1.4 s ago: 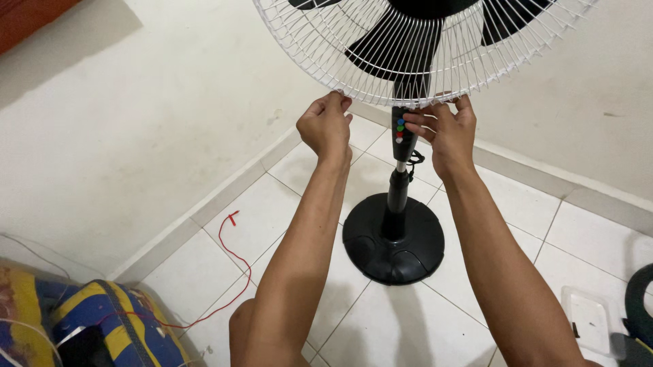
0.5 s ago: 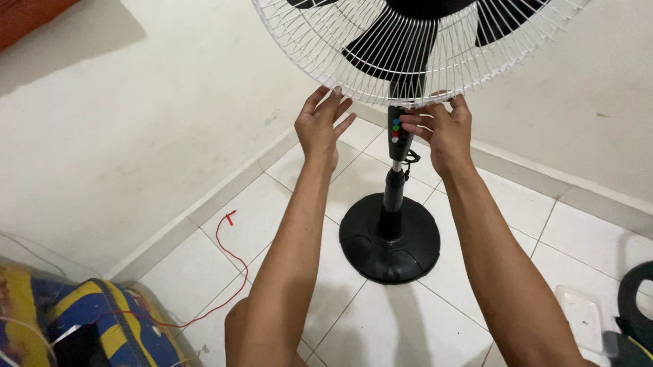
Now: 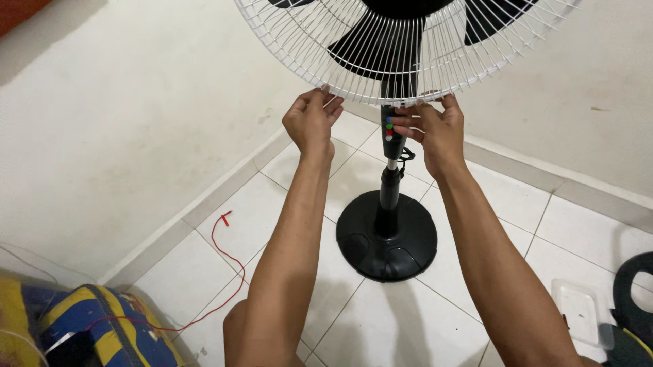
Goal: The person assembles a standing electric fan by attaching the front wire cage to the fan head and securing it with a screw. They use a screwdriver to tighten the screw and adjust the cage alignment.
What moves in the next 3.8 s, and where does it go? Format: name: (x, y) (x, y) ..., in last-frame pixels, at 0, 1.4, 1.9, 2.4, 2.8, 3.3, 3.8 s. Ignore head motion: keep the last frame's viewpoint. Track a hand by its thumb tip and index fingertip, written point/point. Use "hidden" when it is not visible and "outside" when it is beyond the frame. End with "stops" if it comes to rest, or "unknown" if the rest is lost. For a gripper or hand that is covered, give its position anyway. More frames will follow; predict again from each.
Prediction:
white wire front fan cage with black logo hub: (408, 14) (415, 19) (441, 12) outside (455, 29) (444, 4) outside
left hand: (319, 92)/(326, 91) (327, 98)/(326, 96) (338, 104)/(342, 98) (330, 96)/(330, 92) (332, 102)/(330, 91) (329, 100)/(330, 87) (330, 94)/(311, 66)
right hand: (421, 101)/(421, 93) (358, 123)/(364, 110) (376, 125)/(371, 120) (475, 87)/(483, 57) (491, 79)/(486, 57) (494, 76)/(488, 58) (482, 64)/(495, 53)

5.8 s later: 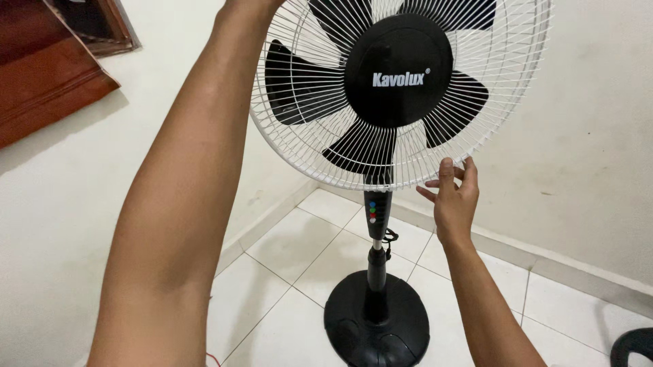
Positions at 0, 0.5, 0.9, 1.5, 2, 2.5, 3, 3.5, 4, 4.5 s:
white wire front fan cage with black logo hub: (398, 69) (386, 74) (384, 83) (389, 86) (384, 86) (391, 85) (393, 88) (392, 89) (392, 73) (387, 72)
right hand: (446, 161)/(461, 154) (437, 161)/(465, 156) outside outside (538, 85)/(522, 73) (495, 135)/(520, 119) (473, 145)/(489, 127) (477, 140)/(501, 123) (494, 117)/(506, 106) (489, 110)/(506, 109)

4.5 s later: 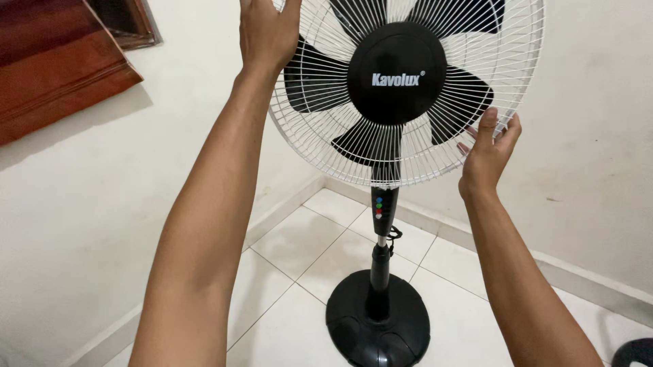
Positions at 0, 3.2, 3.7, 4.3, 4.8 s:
white wire front fan cage with black logo hub: (397, 71) (408, 120) (397, 314) outside outside
left hand: outside (344, 124)/(307, 70) (255, 281)/(260, 282) outside outside/(491, 353)
right hand: (494, 111)/(511, 111) (583, 135)/(571, 125) (475, 336)/(476, 310) outside outside

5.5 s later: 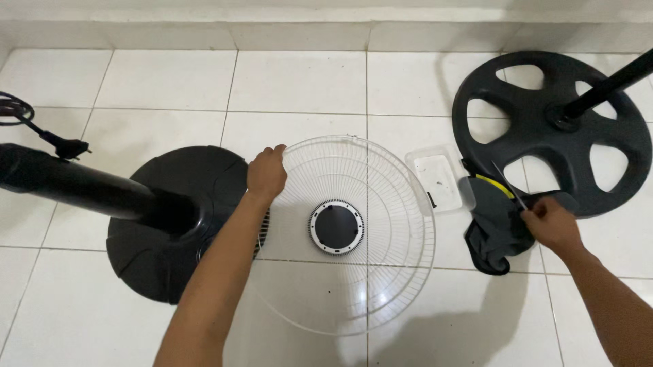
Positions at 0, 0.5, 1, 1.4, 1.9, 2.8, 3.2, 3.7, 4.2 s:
white wire front fan cage with black logo hub: (337, 228) (329, 262) (315, 261) (306, 187) (295, 179) (299, 187) (299, 188) (300, 191) (301, 193)
screwdriver with orange handle: (516, 197) (382, 147) (389, 160) (419, 114) (412, 106) (408, 108) (406, 118) (409, 115) (408, 113)
left hand: (285, 162)/(285, 147) (263, 191)/(270, 182) (327, 172)/(330, 169) (269, 105)/(292, 76) (274, 121)/(281, 89) (295, 123)/(293, 106) (292, 121)/(290, 105) (294, 122)/(292, 106) (299, 126)/(296, 109)
right hand: (536, 209)/(544, 210) (386, 164)/(390, 166) (406, 167)/(401, 172) (440, 123)/(442, 118) (447, 110)/(446, 107) (437, 109)/(438, 100) (441, 117)/(443, 111) (438, 136)/(449, 106) (450, 121)/(458, 102)

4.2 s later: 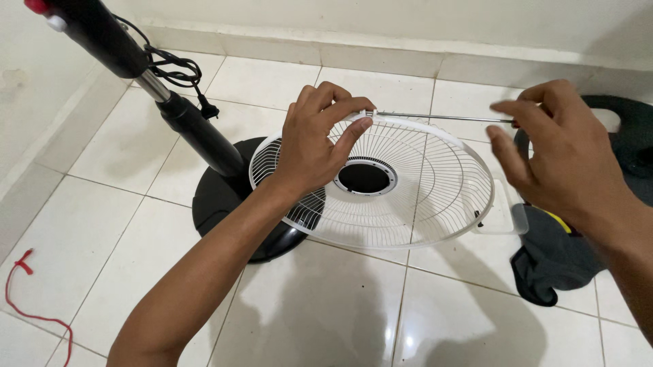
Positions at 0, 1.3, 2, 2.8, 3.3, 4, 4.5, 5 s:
white wire front fan cage with black logo hub: (365, 177) (369, 178) (359, 176) (427, 128) (401, 81) (443, 27) hidden hidden
screwdriver with orange handle: (464, 118) (468, 121) (562, 144) (575, 202) (584, 241) stops
left hand: (372, 122)/(371, 111) (380, 121)/(377, 111) (352, 104)/(350, 95) (376, 175)/(368, 146) (246, 89)/(285, 100) (208, 17)/(240, 19) unknown
right hand: (500, 132)/(508, 116) (487, 133)/(491, 121) (572, 168)/(582, 172) (541, 90)/(514, 97) (587, 123)/(567, 93) outside outside unknown

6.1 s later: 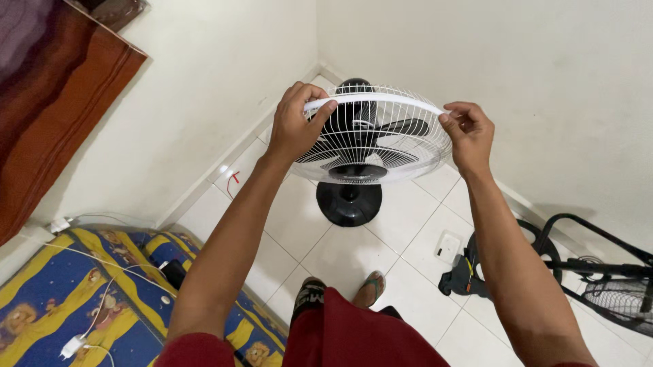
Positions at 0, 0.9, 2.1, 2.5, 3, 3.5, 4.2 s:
left hand: (333, 101)/(325, 101) (337, 102)/(332, 97) (341, 113)/(338, 103) (339, 114)/(337, 102) (316, 120)/(311, 106) (300, 122)/(300, 114) (292, 119)/(290, 115)
right hand: (441, 116)/(443, 111) (442, 119)/(445, 116) (443, 125)/(444, 120) (439, 119)/(438, 110) (422, 109)/(423, 101) (427, 107)/(430, 102) (459, 136)/(462, 122)

